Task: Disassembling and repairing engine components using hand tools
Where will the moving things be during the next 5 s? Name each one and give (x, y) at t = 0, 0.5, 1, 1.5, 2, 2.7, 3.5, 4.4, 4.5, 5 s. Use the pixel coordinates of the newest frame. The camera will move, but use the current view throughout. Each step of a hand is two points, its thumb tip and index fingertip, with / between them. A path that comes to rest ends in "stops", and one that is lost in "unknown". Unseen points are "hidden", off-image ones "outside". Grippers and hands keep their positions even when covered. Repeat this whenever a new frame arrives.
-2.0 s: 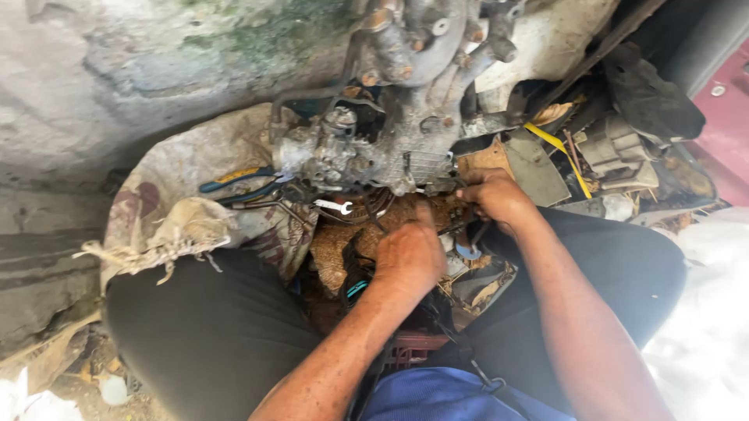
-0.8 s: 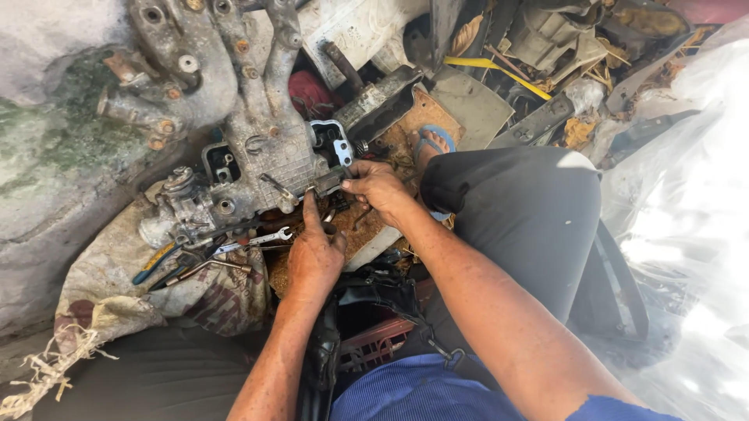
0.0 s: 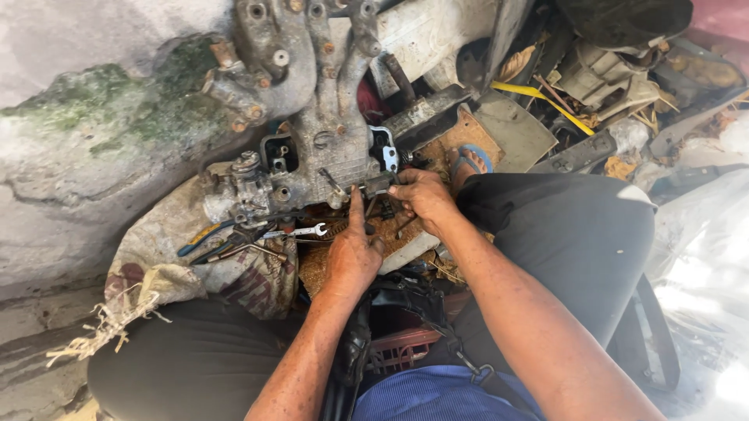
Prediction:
long black rubber hose: (405, 223) (405, 255) (412, 253) (420, 252) (398, 219) (405, 218) (399, 238) stops
left hand: (379, 242)/(353, 191) (389, 240)/(374, 217) (364, 220)/(364, 217) (359, 207)/(356, 197) (359, 215)/(364, 212) (349, 220)/(357, 224) (361, 214)/(357, 205) (349, 211)/(354, 193) stops
right hand: (387, 189)/(389, 184) (377, 210)/(379, 207) (368, 203)/(368, 195) (390, 186)/(396, 199) (398, 192)/(402, 191) (421, 170)/(418, 162) (390, 194)/(388, 182) stops

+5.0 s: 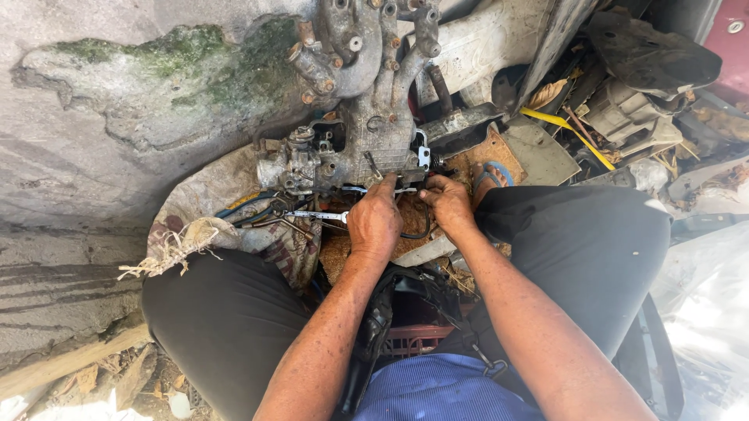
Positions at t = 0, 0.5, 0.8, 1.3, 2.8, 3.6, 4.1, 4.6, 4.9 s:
long black rubber hose: (420, 235) (416, 236) (418, 234) (417, 238) (425, 234) (402, 245) (411, 246) (414, 249) (388, 246)
left hand: (387, 196)/(394, 174) (389, 198)/(398, 171) (390, 198)/(397, 171) (389, 202)/(398, 172) (392, 195)/(403, 174) (393, 200)/(395, 176) (399, 185)/(394, 160) (401, 183)/(399, 159) (405, 181)/(401, 152)
right hand: (420, 190)/(420, 183) (422, 187)/(420, 183) (423, 188)/(420, 183) (420, 185)/(419, 182) (418, 186)/(422, 188) (401, 200)/(406, 208) (410, 189)/(408, 198) (412, 190)/(412, 199) (389, 221)/(400, 209)

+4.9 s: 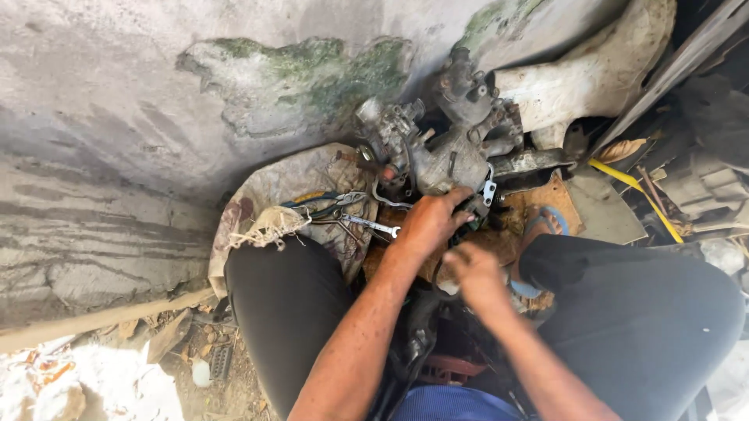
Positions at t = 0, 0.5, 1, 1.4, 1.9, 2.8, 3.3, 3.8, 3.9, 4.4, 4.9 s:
grey metal intake manifold assembly: (448, 146) (446, 153) (429, 140) (429, 140) (429, 140) (429, 140) (429, 140) (429, 140) (429, 140) (437, 146) (437, 146)
long black rubber hose: (438, 278) (569, 236) (556, 78) (456, 75) (439, 78) (445, 97) (470, 90) (477, 98) (486, 101) (441, 162) (441, 162)
silver offset ring wrench: hidden hidden hidden hidden hidden hidden hidden (486, 159) (459, 130) (351, 113) (360, 110)
left hand: (471, 220)/(471, 191) (490, 225)/(486, 191) (479, 132)/(482, 121) (485, 141)/(483, 129) (510, 158)/(494, 132) (491, 172)/(485, 127) (470, 145)/(479, 133) (488, 142)/(504, 134) (465, 111)/(489, 118) (354, 122)/(351, 123) (366, 120)/(371, 120)
right hand: (445, 255)/(456, 244) (603, 154)/(589, 158) (616, 72)/(689, 15) (511, 148)/(495, 131) (516, 106)/(518, 102) (509, 108)/(515, 97) (510, 103)/(511, 93) (514, 124)/(514, 112) (519, 132)/(514, 112) (431, 210)/(437, 204) (414, 214)/(415, 208)

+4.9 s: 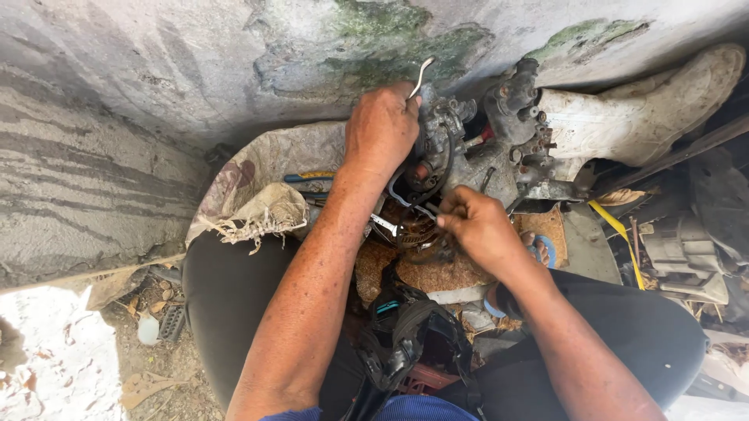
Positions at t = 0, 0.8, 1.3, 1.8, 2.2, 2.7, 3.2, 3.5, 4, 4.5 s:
long black rubber hose: (515, 203) (674, 200) (417, 294) (391, 291) (386, 286) (379, 283) (379, 285) (378, 286) (374, 283) (355, 224)
short black rubber hose: (449, 164) (470, 180) (458, 160) (456, 159) (456, 162) (455, 163) (453, 166) (451, 165) (454, 160) (465, 185)
silver offset ring wrench: (414, 91) (430, 242) (416, 227) (412, 218) (403, 208) (402, 208) (400, 208) (400, 208) (401, 211) (404, 218)
left hand: (420, 105)/(422, 106) (441, 195)/(439, 198) (417, 186)/(419, 191) (413, 182)/(422, 172) (413, 181)/(418, 172) (413, 183)/(416, 169) (413, 186)/(417, 175) (411, 186)/(414, 175) (411, 185)/(415, 175) (404, 190)/(412, 189)
right hand: (438, 222)/(441, 216) (490, 205)/(495, 199) (432, 201)/(442, 195) (443, 196)/(445, 192) (436, 196)/(438, 194) (432, 195)/(435, 194) (432, 198)/(435, 196) (428, 201)/(431, 197) (428, 191)/(434, 190) (454, 233)/(458, 221)

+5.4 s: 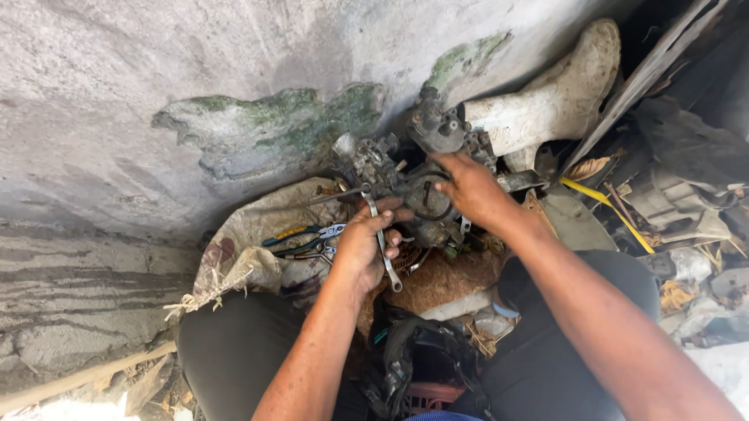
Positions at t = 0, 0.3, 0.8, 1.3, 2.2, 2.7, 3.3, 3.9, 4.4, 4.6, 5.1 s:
grey metal intake manifold assembly: (421, 175) (421, 176) (423, 176) (425, 177) (447, 129) (413, 157) (406, 159) (402, 156) stops
long black rubber hose: (331, 196) (301, 194) (338, 168) (373, 168) (404, 192) (372, 228) (365, 218) stops
silver offset ring wrench: (382, 240) (338, 214) (312, 179) (347, 162) (389, 187) hidden hidden hidden hidden hidden hidden
left hand: (390, 215)/(398, 202) (351, 197)/(345, 190) (329, 169)/(332, 175) (361, 157)/(359, 139) (411, 170)/(416, 157) (320, 173)/(324, 156) (340, 181)/(333, 165) (335, 181)/(331, 166) (341, 174)/(336, 161) (358, 171)/(348, 162) (359, 174)/(352, 165)
right hand: (434, 188)/(431, 158) (435, 177)/(441, 168) (457, 203)/(457, 201) (458, 202)/(456, 200) (409, 152)/(403, 136) (393, 185)/(396, 178) (382, 170)/(384, 171) (386, 168)/(385, 166) (384, 168)/(386, 170) (385, 167)/(387, 168) (389, 161)/(390, 162)

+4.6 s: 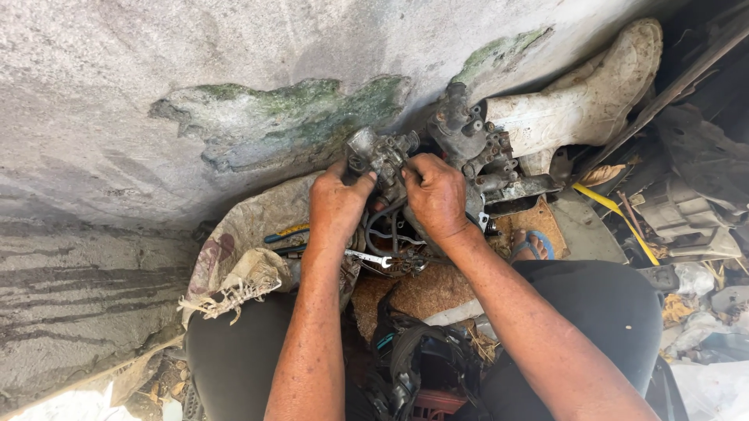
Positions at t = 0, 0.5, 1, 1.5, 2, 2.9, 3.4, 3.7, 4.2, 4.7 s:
grey metal intake manifold assembly: (421, 158) (419, 158) (418, 159) (419, 158) (418, 158) (423, 162) (421, 162) (417, 163) (434, 175) (442, 184)
short black rubber hose: hidden hidden hidden hidden hidden hidden hidden hidden (423, 194) (434, 213)
right hand: (404, 170)/(406, 171) (408, 163)/(409, 163) (407, 167)/(410, 168) (403, 165)/(407, 165) (405, 165)/(407, 164) (402, 174)/(402, 170) (406, 172)/(408, 168) (404, 169)/(404, 168) (432, 209)/(434, 200) (453, 230)/(448, 222)

